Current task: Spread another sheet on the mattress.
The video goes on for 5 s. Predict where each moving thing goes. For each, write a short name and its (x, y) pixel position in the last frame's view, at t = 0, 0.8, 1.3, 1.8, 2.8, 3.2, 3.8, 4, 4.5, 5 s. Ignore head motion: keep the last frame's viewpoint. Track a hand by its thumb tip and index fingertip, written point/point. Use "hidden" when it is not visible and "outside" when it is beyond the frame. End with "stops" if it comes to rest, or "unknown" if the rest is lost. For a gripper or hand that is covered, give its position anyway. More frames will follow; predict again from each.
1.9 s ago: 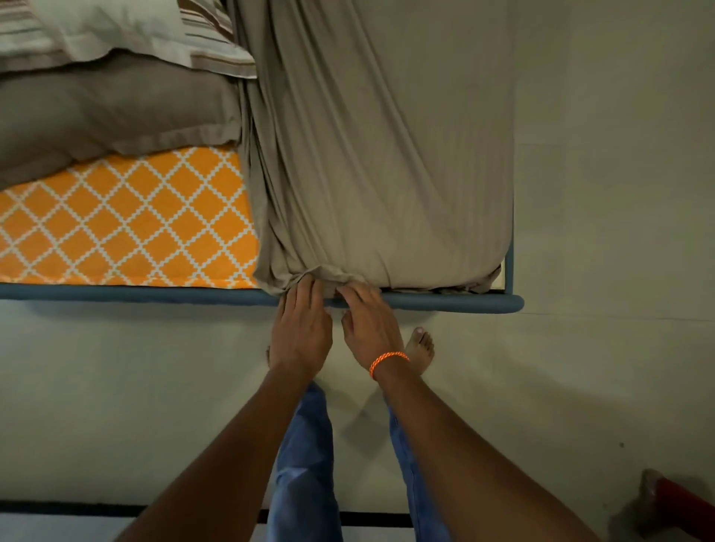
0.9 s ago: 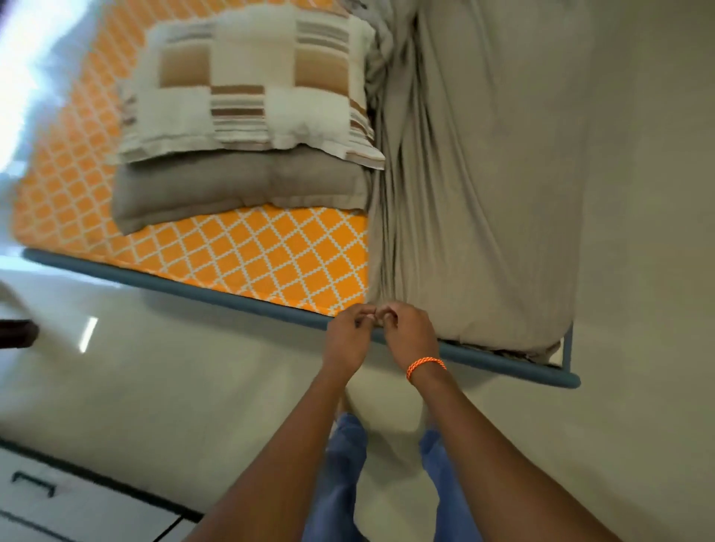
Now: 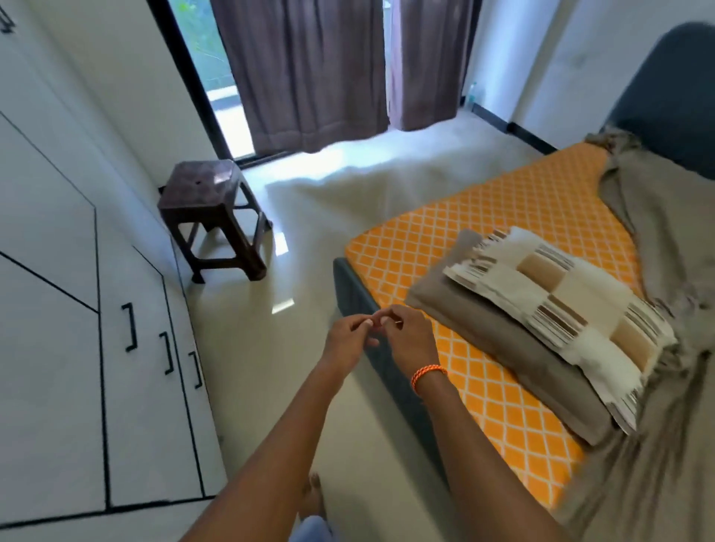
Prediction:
taupe bed sheet: (670, 302) (670, 302) (670, 302) (670, 302) (670, 302) (670, 302) (670, 302) (670, 302) (668, 165) (658, 142)
left hand: (369, 324)/(384, 322) (257, 153)/(266, 152) (270, 83)/(277, 81) (348, 67)/(352, 67) (514, 52)/(518, 55) (569, 57)/(571, 60) (625, 97)/(628, 98) (629, 116)/(623, 124) (626, 147)/(617, 155) (621, 128)/(622, 137)
right hand: (387, 320)/(374, 321) (275, 155)/(266, 154) (286, 84)/(278, 83) (361, 66)/(356, 64) (525, 56)/(522, 54) (572, 62)/(569, 58) (624, 107)/(621, 104) (619, 131)/(618, 128) (607, 163)/(617, 168) (600, 141)/(599, 142)

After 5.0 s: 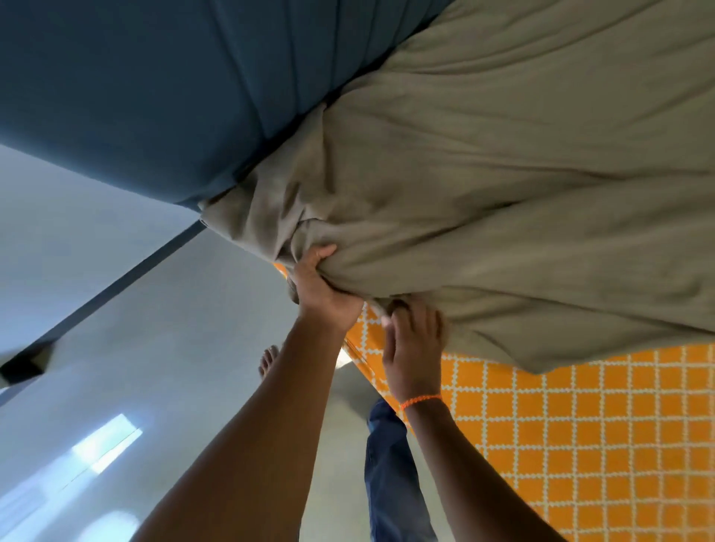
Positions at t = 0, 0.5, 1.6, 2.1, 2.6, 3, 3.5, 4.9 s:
taupe bed sheet: (514, 190) (461, 244) (416, 257) (431, 239) (444, 224) (424, 211) (405, 164) (441, 222)
left hand: (345, 246)/(349, 230) (283, 357)/(260, 370) unknown
right hand: (395, 320)/(397, 322) (295, 438)/(323, 445) (236, 219)/(241, 222) unknown

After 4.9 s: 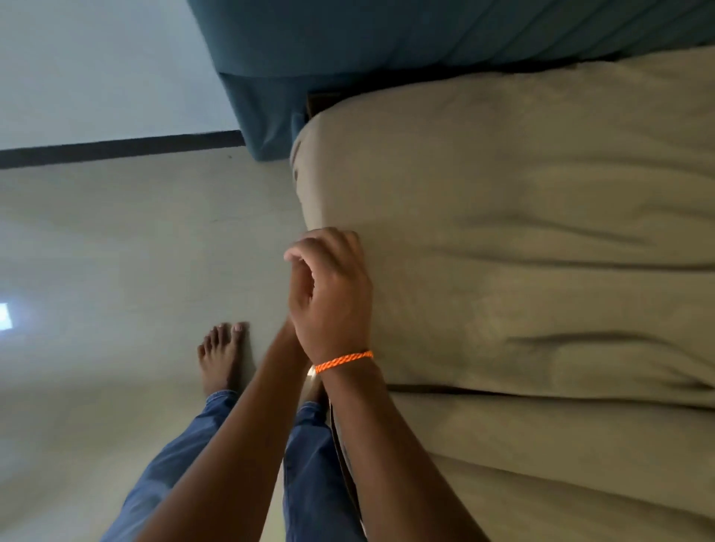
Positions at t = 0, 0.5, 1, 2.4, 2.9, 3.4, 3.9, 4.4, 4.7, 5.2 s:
taupe bed sheet: (525, 279) (546, 331) (533, 315) (595, 386) outside outside outside outside outside outside
right hand: (307, 256)/(295, 261) (329, 383)/(373, 368) (369, 351)/(373, 346) outside/(509, 526) outside outside outside outside outside outside

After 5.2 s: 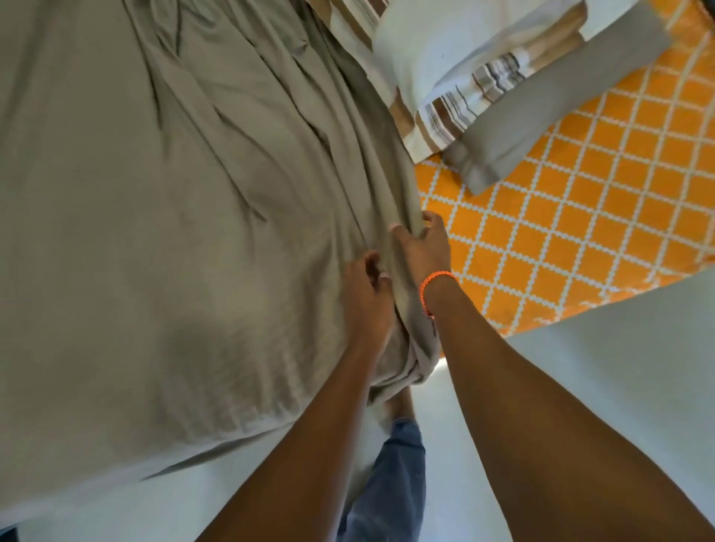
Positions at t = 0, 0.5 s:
taupe bed sheet: (201, 235) (236, 191)
left hand: (383, 277)/(378, 253) (408, 234)/(401, 221)
right hand: (392, 224)/(413, 215) (411, 223)/(407, 232)

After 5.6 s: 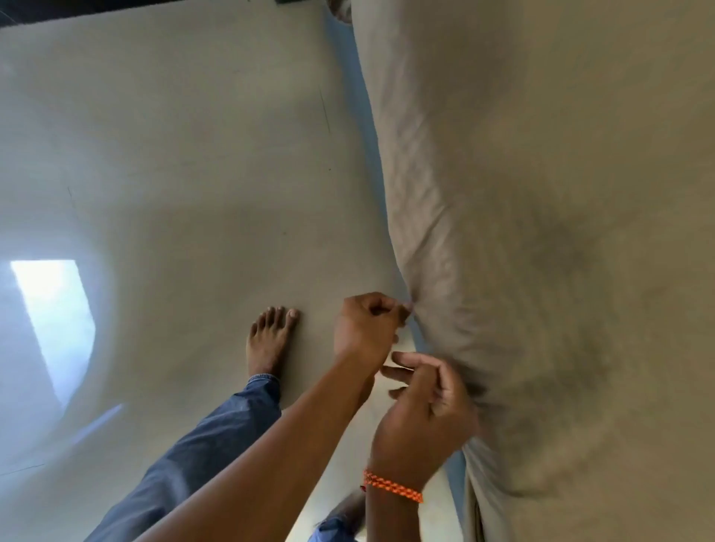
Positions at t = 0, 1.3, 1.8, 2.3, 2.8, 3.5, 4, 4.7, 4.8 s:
taupe bed sheet: (559, 257) outside outside outside outside outside outside outside outside
left hand: (407, 304)/(406, 319) (389, 238)/(406, 223) (377, 29)/(381, 30) (378, 5)/(393, 36) (364, 14)/(391, 53) (457, 222)/(438, 158) (557, 402)/(574, 360) (500, 450)/(522, 467) (547, 476)/(544, 475)
right hand: (426, 364)/(404, 354) (372, 173)/(378, 176) outside unknown

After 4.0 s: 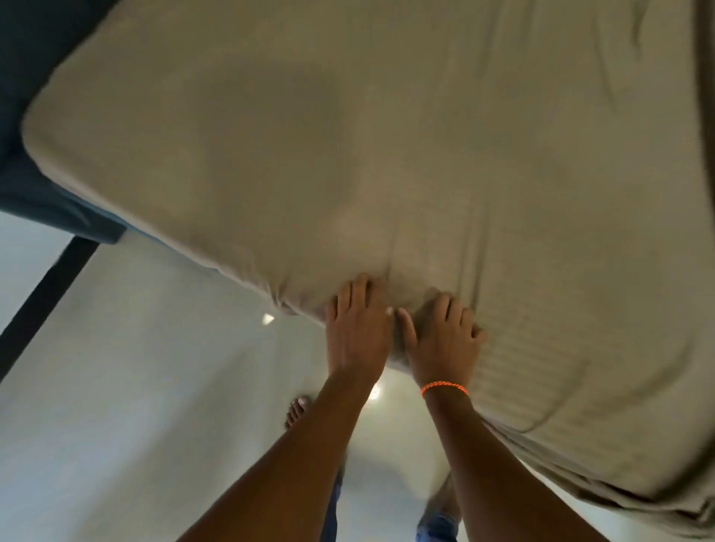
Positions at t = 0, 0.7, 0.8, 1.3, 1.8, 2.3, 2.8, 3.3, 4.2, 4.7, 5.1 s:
taupe bed sheet: (425, 201) (513, 179) (514, 178) (528, 178) (545, 211) (526, 190) (447, 117) (447, 117) outside outside hidden
left hand: (389, 309)/(377, 283) (391, 356)/(404, 354) (407, 348)/(411, 348) (425, 364)/(433, 354) (456, 377)/(459, 377) (443, 355)/(451, 348) (280, 229)/(295, 229) (219, 104)/(230, 104) outside outside unknown
right hand: (408, 309)/(437, 309) (419, 348)/(424, 345) (422, 326)/(427, 322) (442, 333)/(435, 329) (472, 409)/(474, 378) (458, 372)/(457, 370) (320, 251)/(307, 246) (257, 132)/(248, 119) outside outside unknown

